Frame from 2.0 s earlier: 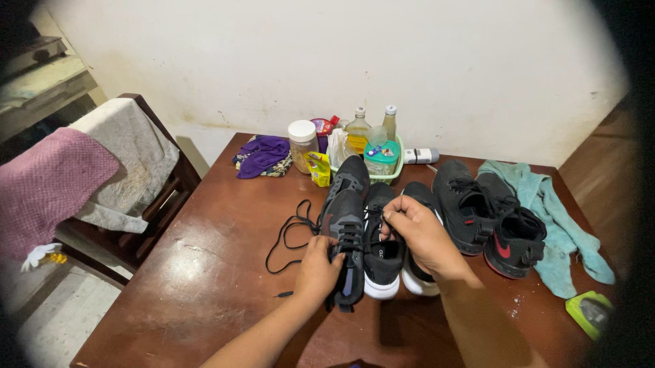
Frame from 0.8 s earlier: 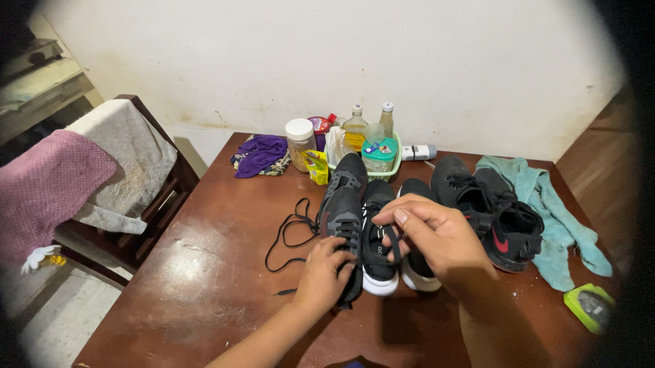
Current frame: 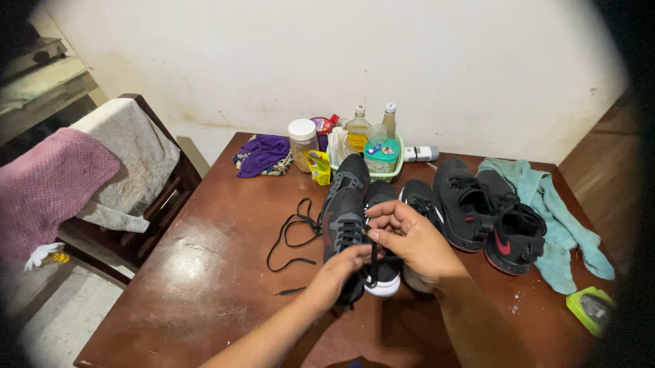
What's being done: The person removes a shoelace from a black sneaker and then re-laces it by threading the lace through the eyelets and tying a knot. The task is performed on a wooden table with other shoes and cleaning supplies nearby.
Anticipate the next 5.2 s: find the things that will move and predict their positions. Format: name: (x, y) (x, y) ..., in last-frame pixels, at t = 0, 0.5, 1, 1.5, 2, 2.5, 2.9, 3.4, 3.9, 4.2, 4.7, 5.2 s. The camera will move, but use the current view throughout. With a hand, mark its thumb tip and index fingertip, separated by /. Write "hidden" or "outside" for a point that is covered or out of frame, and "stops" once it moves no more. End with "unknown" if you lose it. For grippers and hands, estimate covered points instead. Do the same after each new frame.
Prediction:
black sneaker shoelace: (372, 251) (368, 231) (361, 240) (360, 241) (354, 239) stops
left hand: (359, 260)/(377, 248) (365, 224)/(377, 229) (354, 231)/(365, 242) (359, 245)/(365, 245) (352, 245)/(359, 249) (347, 262)/(344, 257) (349, 263)/(345, 257) (351, 261)/(349, 257) stops
right hand: (374, 234)/(370, 217) (378, 224)/(372, 207) (369, 239)/(366, 235) (366, 241)/(365, 241) (364, 243)/(360, 242) (357, 264)/(363, 250) (358, 264)/(366, 255) (359, 263)/(366, 255) (361, 265)/(366, 256) (362, 259)/(365, 255) (366, 255)/(371, 253) (361, 255)/(365, 254)

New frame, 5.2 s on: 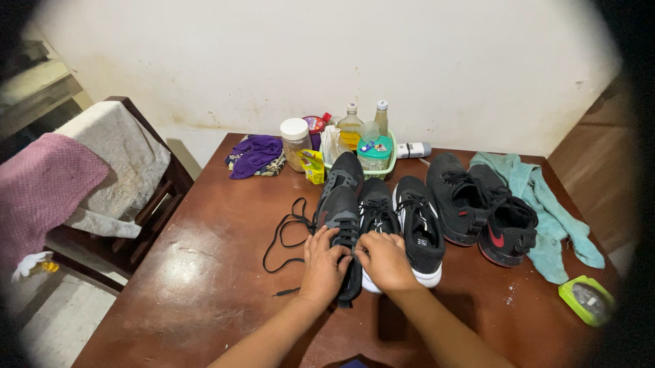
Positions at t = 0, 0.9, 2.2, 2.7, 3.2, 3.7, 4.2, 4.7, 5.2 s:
black sneaker shoelace: (348, 241) (361, 232) (352, 232) (342, 232) stops
left hand: (349, 260)/(347, 254) (363, 242)/(360, 235) (335, 242)/(336, 223) (339, 266)/(324, 247) (329, 262)/(323, 229) (337, 259)/(323, 224) (336, 255)/(326, 213) (333, 245)/(330, 216) (335, 248)/(322, 219)
right hand: (357, 252)/(360, 251) (374, 219)/(379, 217) (384, 218)/(386, 221) (359, 253)/(368, 227) (351, 261)/(356, 223) (341, 257)/(324, 221) (347, 257)/(351, 229) (347, 250)/(353, 214) (343, 245)/(354, 228)

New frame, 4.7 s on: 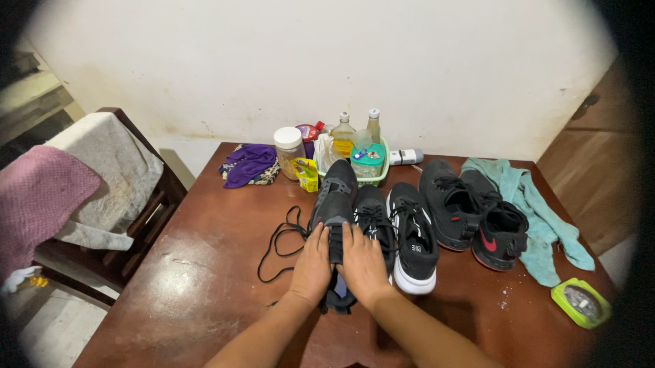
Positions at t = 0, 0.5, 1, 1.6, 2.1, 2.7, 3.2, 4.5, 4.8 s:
black sneaker shoelace: (336, 245) (336, 245) (336, 245) (336, 245) (336, 245) (338, 244) (338, 240) (338, 208) (336, 207)
left hand: (328, 256)/(324, 227) (330, 259)/(317, 230) (334, 261)/(317, 233) (336, 261)/(318, 255) (337, 263)/(317, 255) (335, 267)/(318, 267) (324, 240)/(324, 253) (345, 181)/(344, 192) (338, 174)/(344, 188)
right hand: (342, 261)/(347, 225) (338, 256)/(349, 238) (342, 263)/(352, 246) (345, 262)/(356, 253) (346, 268)/(355, 249) (358, 243)/(363, 249) (355, 235)/(354, 246) (346, 207)/(346, 194) (339, 205)/(342, 202)

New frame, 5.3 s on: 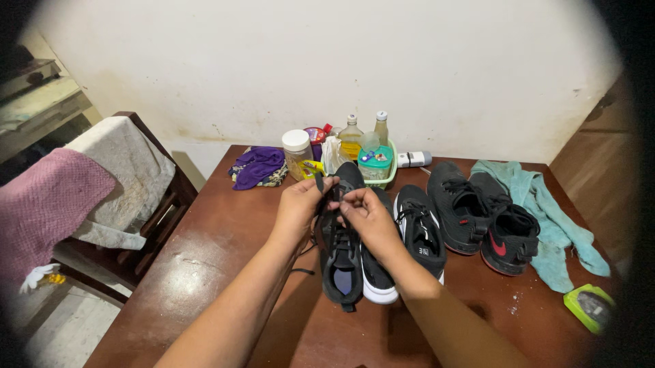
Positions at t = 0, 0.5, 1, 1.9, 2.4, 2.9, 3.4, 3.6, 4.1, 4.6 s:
black sneaker shoelace: (332, 210) (330, 212) (326, 229) (343, 228) (345, 235) (342, 233) (341, 237) stops
left hand: (328, 179)/(337, 182) (329, 179)/(338, 185) (279, 207)/(289, 209) (335, 226)/(350, 222) (339, 232)/(346, 225) (342, 236)/(344, 221) (335, 242)/(336, 246) (337, 249)/(335, 251) (334, 243)/(333, 247) (338, 241)/(334, 244)
right hand: (344, 205)/(346, 199) (342, 202)/(344, 200) (360, 207)/(357, 206) (356, 204)/(358, 202) (374, 199)/(384, 183) (348, 231)/(346, 225) (353, 232)/(351, 227) (353, 236)/(351, 230) (344, 254)/(345, 245) (346, 252)/(349, 242)

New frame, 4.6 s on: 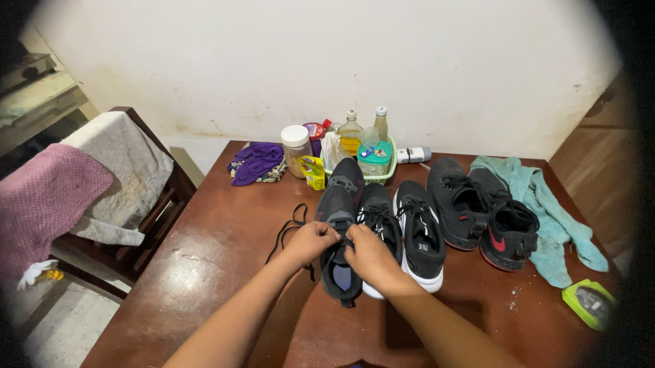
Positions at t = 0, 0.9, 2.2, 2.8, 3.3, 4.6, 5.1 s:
left hand: (339, 238)/(335, 240) (338, 238)/(333, 241) (335, 239)/(331, 244) (326, 243)/(316, 252) (334, 232)/(336, 239) (331, 227)/(335, 222) (336, 234)/(339, 229)
right hand: (346, 249)/(350, 239) (403, 188)/(406, 195) (357, 243)/(362, 252) (364, 250)/(371, 257) (354, 229)/(348, 232) (351, 231)/(347, 226) (350, 228)/(345, 223)

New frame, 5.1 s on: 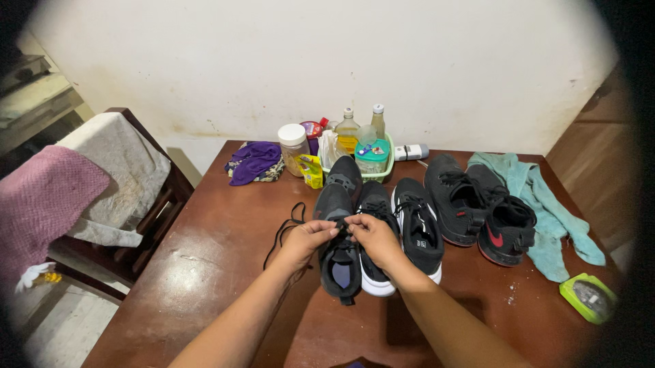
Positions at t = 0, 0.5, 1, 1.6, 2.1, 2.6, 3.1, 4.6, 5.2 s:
black sneaker shoelace: (341, 229) (343, 232) (339, 233) (338, 237) (340, 236) (340, 237) (340, 235) (337, 243) (339, 242)
left hand: (335, 232)/(338, 227) (338, 237)/(339, 225) (335, 245)/(335, 223) (337, 245)/(337, 235) (341, 236)/(337, 230) (342, 248)/(339, 237) (337, 243)/(338, 239) (307, 234)/(309, 232) (310, 239)/(314, 231)
right hand: (349, 227)/(344, 222) (348, 231)/(344, 225) (346, 240)/(346, 232) (346, 243)/(341, 236) (346, 233)/(347, 232) (346, 235)/(348, 235) (349, 244)/(346, 233) (369, 253)/(372, 253) (359, 256)/(359, 246)

